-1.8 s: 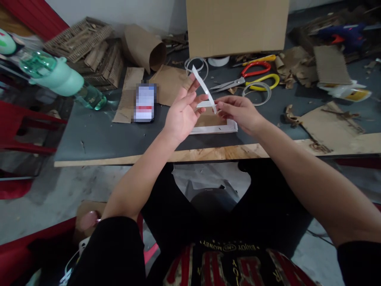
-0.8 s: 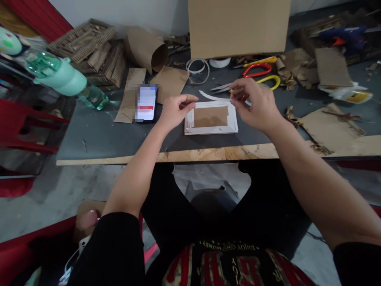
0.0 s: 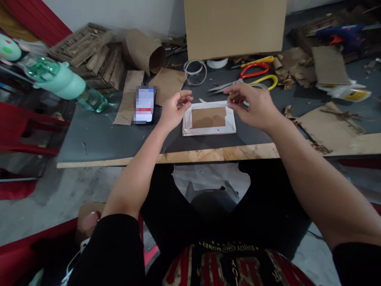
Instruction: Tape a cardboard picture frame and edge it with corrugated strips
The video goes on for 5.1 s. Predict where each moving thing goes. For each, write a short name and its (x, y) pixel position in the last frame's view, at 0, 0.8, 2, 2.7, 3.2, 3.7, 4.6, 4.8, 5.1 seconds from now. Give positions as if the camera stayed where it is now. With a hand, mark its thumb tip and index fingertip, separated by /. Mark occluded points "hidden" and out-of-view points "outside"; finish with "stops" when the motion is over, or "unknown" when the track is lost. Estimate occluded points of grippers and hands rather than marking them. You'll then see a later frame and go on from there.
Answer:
white tape strip: (213, 102) (210, 111) (208, 110) (211, 108) (211, 108) (211, 107) (211, 107) (212, 107) hidden
left hand: (190, 104)/(191, 93) (193, 107)/(196, 101) (190, 113)/(188, 108) (191, 112)/(191, 108) (193, 113)/(190, 111) (193, 113)/(191, 112) (192, 113)/(188, 114) (187, 109)/(186, 98) (190, 107)/(194, 102)
right hand: (228, 106)/(220, 96) (228, 108)/(220, 97) (221, 110)/(225, 99) (222, 106)/(227, 93) (224, 107)/(229, 92) (224, 107)/(229, 93) (232, 105)/(240, 103) (233, 104)/(240, 105) (231, 100)/(236, 101)

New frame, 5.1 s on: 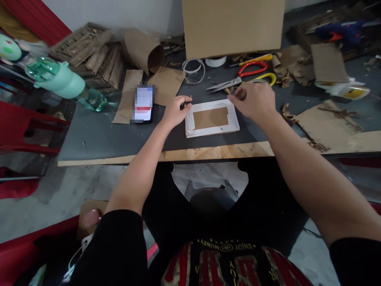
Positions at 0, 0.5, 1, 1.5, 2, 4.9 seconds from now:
blue hot glue gun: (344, 33) (344, 33) (344, 33) (344, 33) (344, 33) (275, 59)
left hand: (189, 106)/(193, 100) (196, 132)/(201, 109) (192, 139)/(201, 105) (194, 135)/(198, 111) (194, 132)/(197, 110) (195, 143)/(199, 106)
right hand: (230, 98)/(235, 100) (219, 132)/(214, 115) (219, 133)/(213, 115) (219, 130)/(214, 113) (219, 131)/(214, 113) (283, 42)/(278, 51)

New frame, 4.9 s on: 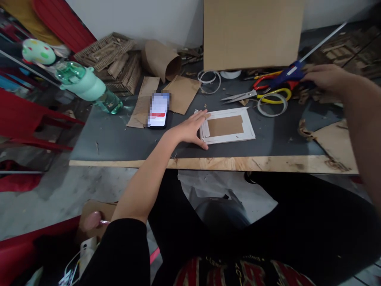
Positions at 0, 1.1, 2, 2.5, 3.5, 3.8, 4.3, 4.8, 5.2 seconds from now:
white-taped cardboard picture frame: (226, 126) (227, 129) (228, 126) (226, 133) (237, 138) stops
thin white tape roll: (272, 104) (233, 114) (259, 88) (252, 99) (238, 115) (237, 113) (238, 110) (239, 109) (235, 122)
left hand: (207, 152)/(212, 114) (230, 124)/(229, 105) (223, 133)/(219, 105) (224, 141)/(208, 128) (225, 121)/(225, 112) (229, 123)/(227, 117) (229, 120)/(222, 97) (227, 121)/(226, 107) (221, 122)/(223, 116)
right hand: (299, 59)/(293, 67) (235, 129)/(238, 127) (252, 107)/(255, 102) (245, 115)/(243, 111) (241, 129)/(238, 129) (239, 129)/(237, 129) (235, 126)/(232, 124) (240, 124)/(234, 121) (235, 128)/(230, 126)

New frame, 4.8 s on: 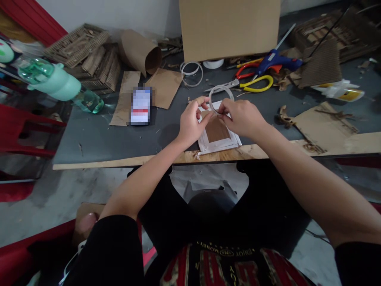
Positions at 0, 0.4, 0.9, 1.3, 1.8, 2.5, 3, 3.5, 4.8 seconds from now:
thin white tape roll: (221, 99) (218, 113) (228, 104) (224, 106) (225, 113) (221, 107) (222, 108) (229, 91) (211, 77)
left hand: (211, 113)/(208, 99) (205, 114)/(207, 108) (203, 106)/(202, 110) (211, 110)/(214, 97) (213, 114)/(212, 113) (210, 116)/(207, 123) (212, 112)/(210, 120) (217, 120)/(211, 124) (193, 106)/(192, 92)
right hand: (223, 115)/(218, 113) (219, 119)/(215, 118) (221, 107)/(223, 112) (219, 108)/(220, 112) unknown

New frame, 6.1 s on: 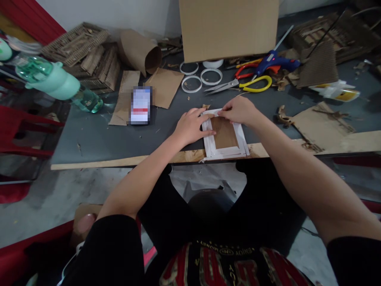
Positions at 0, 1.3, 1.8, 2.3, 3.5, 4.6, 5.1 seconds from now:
white-taped cardboard picture frame: (224, 133) (218, 128) (217, 124) (217, 125) (216, 124) (219, 129) (216, 128)
red and yellow scissors: (236, 83) (236, 83) (236, 83) (236, 83) (233, 56) (247, 84) (265, 68)
small white tape scrap: (197, 154) (197, 154) (197, 148) (188, 116) stops
left hand: (212, 132)/(213, 116) (202, 125)/(200, 115) (198, 151)/(195, 153) (180, 118)/(188, 115) (206, 118)/(205, 103) (213, 105)/(212, 110) (214, 135)/(204, 108)
right hand: (218, 114)/(220, 118) (219, 117)/(220, 116) (216, 117)/(217, 117) (217, 116)/(214, 120) (258, 68)/(247, 78) (216, 99)/(229, 109) (242, 54)/(237, 95)

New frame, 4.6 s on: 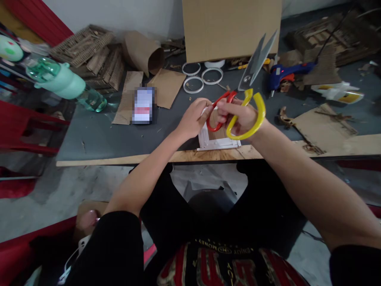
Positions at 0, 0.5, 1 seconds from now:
white-taped cardboard picture frame: (218, 130) (217, 129) (172, 79)
red and yellow scissors: (245, 86) (265, 70) (253, 72)
left hand: (214, 106)/(213, 111) (214, 135)/(205, 109) (150, 82)/(155, 90)
right hand: (215, 100)/(229, 110) (241, 56)/(237, 96) (223, 86)/(242, 98)

